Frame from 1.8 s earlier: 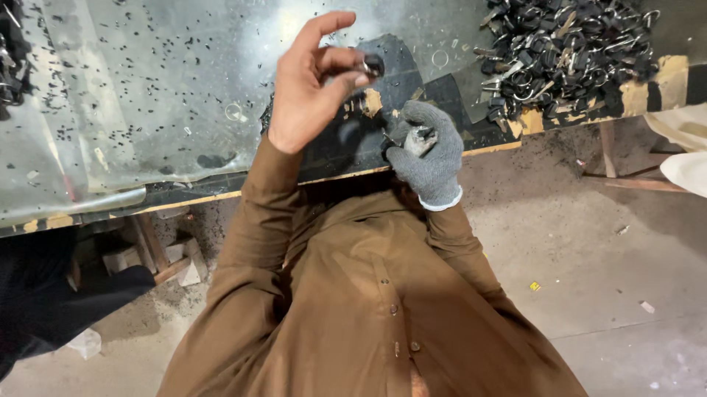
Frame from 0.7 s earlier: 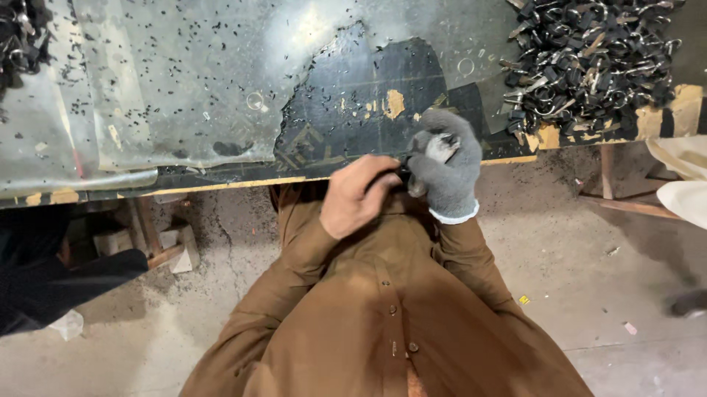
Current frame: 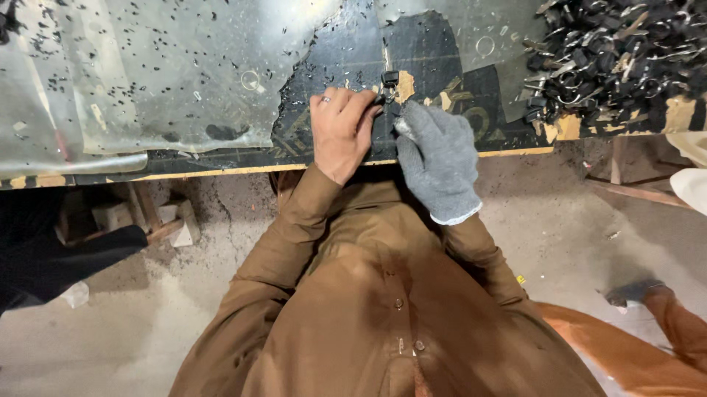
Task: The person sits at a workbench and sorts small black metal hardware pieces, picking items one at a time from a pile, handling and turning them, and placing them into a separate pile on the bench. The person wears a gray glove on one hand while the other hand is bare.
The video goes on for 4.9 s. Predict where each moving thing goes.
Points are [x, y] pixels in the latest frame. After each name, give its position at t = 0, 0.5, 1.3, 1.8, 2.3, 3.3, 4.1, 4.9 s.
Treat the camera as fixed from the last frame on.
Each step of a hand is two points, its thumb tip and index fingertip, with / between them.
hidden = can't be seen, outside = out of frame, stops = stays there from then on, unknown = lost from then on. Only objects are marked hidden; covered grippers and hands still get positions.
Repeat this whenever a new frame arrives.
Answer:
tape-wrapped trimming blade: [403, 127] [408, 123] [416, 115] [495, 139] [485, 150] [433, 141] hidden hidden
black-headed keys on a ring: [388, 86] [401, 94] [400, 98] [418, 59] hidden hidden hidden hidden
black-headed keys on a ring: hidden hidden hidden hidden hidden [418, 133] [404, 90] [401, 75]
left hand: [378, 110]/[376, 98] [379, 113]/[392, 99] [380, 116]/[381, 95] [412, 61]/[440, 25] unknown
right hand: [409, 135]/[415, 107] [404, 122]/[403, 95] [412, 126]/[417, 113] [476, 151]/[509, 102] [460, 159]/[492, 120] [416, 137]/[426, 115] [402, 125]/[404, 103] [405, 119]/[406, 91]

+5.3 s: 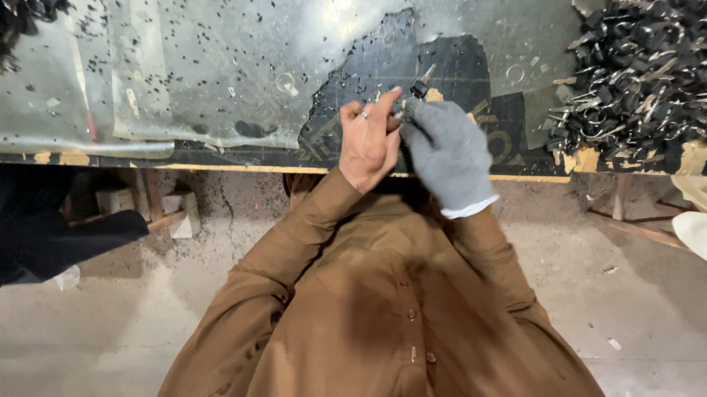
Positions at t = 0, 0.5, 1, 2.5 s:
black-headed keys on a ring: [412, 95] [396, 114] [409, 159] [404, 101]
left hand: [396, 128]/[399, 94] [383, 137]/[384, 110] [409, 169]/[403, 144] [392, 129]/[398, 118]
right hand: [410, 128]/[410, 106] [397, 147]/[397, 123] [411, 170]/[425, 128] [408, 134]/[408, 116]

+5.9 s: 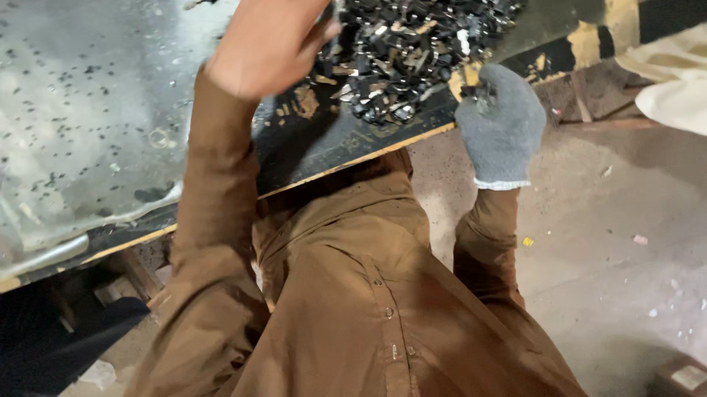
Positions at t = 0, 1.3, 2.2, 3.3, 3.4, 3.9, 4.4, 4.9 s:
tape-wrapped trimming blade: [479, 97] [327, 184] hidden hidden hidden hidden hidden [319, 173]
black-headed keys on a ring: hidden [306, 188] [294, 116] [291, 116] [293, 112] [286, 116] [271, 122] [298, 176]
large pile of black-headed keys: [414, 46] [388, 42] stops
left hand: [308, 49]/[310, 21] [312, 195]/[304, 182] [291, 147]/[296, 133] [282, 135]/[254, 97] [286, 139]/[258, 109] [274, 150]/[269, 126] [282, 158]/[262, 138] [299, 186]/[278, 169]
right hand: [470, 103]/[484, 73] [314, 191]/[304, 160] [306, 149]/[299, 132] [307, 151]/[293, 127] [302, 151]/[289, 126] [298, 158]/[287, 140] [288, 157]/[275, 136] [308, 184]/[302, 131]

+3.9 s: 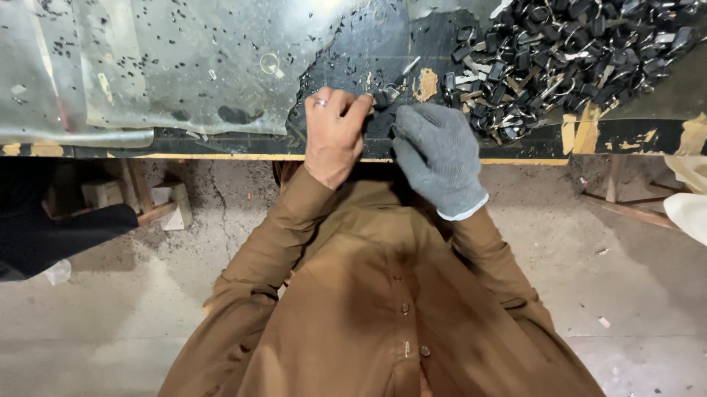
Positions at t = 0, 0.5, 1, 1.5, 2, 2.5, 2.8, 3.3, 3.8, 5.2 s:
tape-wrapped trimming blade: hidden hidden [412, 162] [437, 155] [460, 148] [482, 142] [443, 155] [417, 174] [454, 120] [400, 124]
black-headed keys on a ring: [391, 93] [379, 93] [393, 157] [398, 92] [393, 89] hidden hidden hidden hidden hidden
black-headed keys on a ring: hidden hidden hidden hidden hidden hidden [419, 120] [393, 156] [409, 93] [400, 85]
left hand: [360, 120]/[373, 96] [368, 132]/[370, 106] [388, 167]/[382, 143] [387, 109]/[380, 94] [366, 125]/[378, 112] [395, 80]/[440, 48] [416, 122]/[426, 111] [368, 147]/[378, 130] [392, 120]/[409, 102] [376, 111]/[369, 72]
right hand: [397, 140]/[397, 118] [383, 134]/[380, 109] [396, 168]/[416, 116] [409, 115]/[437, 86] [390, 131]/[393, 109] [456, 153]/[499, 108] [417, 152]/[446, 122] [402, 172]/[410, 139] [424, 121]/[445, 105] [402, 131]/[403, 104]

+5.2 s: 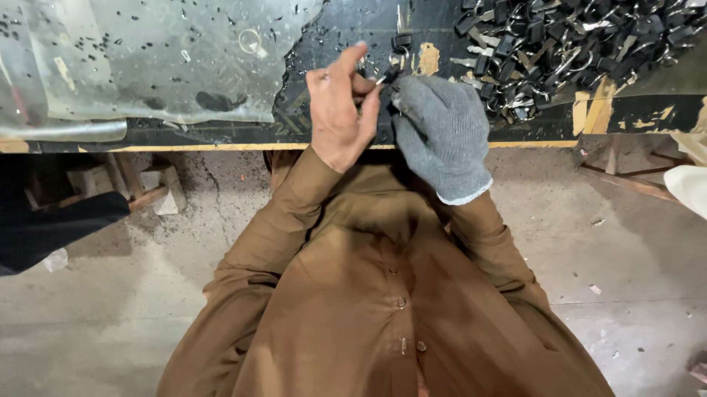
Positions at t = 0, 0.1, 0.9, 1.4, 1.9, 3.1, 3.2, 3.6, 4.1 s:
tape-wrapped trimming blade: [399, 105] [399, 104] [398, 97] [394, 96] [391, 96] [392, 116] [390, 118] [430, 121] [466, 120]
black-headed keys on a ring: [398, 60] [401, 58] [384, 68] [403, 43] [384, 62] [378, 58] [378, 60] [381, 114] hidden
left hand: [372, 89]/[363, 45] [376, 92]/[369, 52] [366, 125]/[369, 77] [390, 38]/outside [366, 92]/[370, 78] [356, 89]/[325, 34] [356, 90]/[326, 36] [375, 134]/[377, 86] [462, 21]/outside
right hand: [401, 112]/[402, 82] [397, 101]/[399, 76] [403, 103]/[407, 80] [410, 104]/[420, 90] [386, 103]/[387, 78] [390, 121]/[394, 96] [387, 123]/[390, 97] [443, 107]/[438, 78] [430, 132]/[481, 76]

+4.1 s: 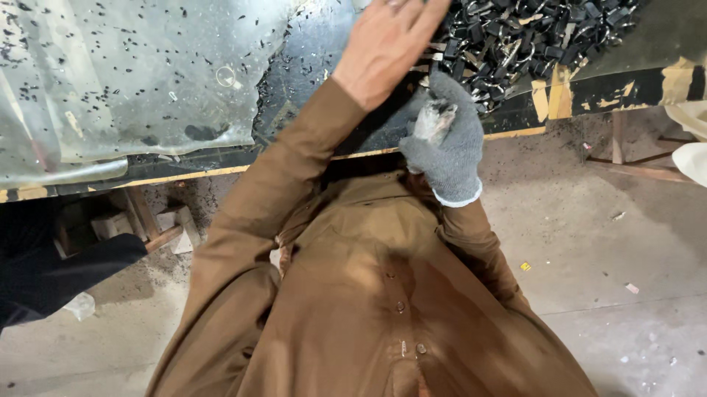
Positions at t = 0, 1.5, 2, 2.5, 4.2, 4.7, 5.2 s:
tape-wrapped trimming blade: [434, 121] hidden hidden hidden [434, 117] [424, 139] [381, 108]
black-headed keys on a ring: hidden [357, 95] [353, 68] [364, 50] hidden hidden hidden
black-headed keys on a ring: hidden hidden hidden hidden hidden [401, 145] [374, 87]
left hand: [415, 34]/outside [342, 115]/[354, 103] [348, 102]/[350, 87] [347, 64]/[348, 51] unknown
right hand: [404, 137]/[441, 80] [363, 114]/[364, 97] [360, 102]/[357, 82] [383, 100]/[384, 72] [408, 134]/[450, 81] [390, 139]/[408, 103] [378, 122]/[378, 91]

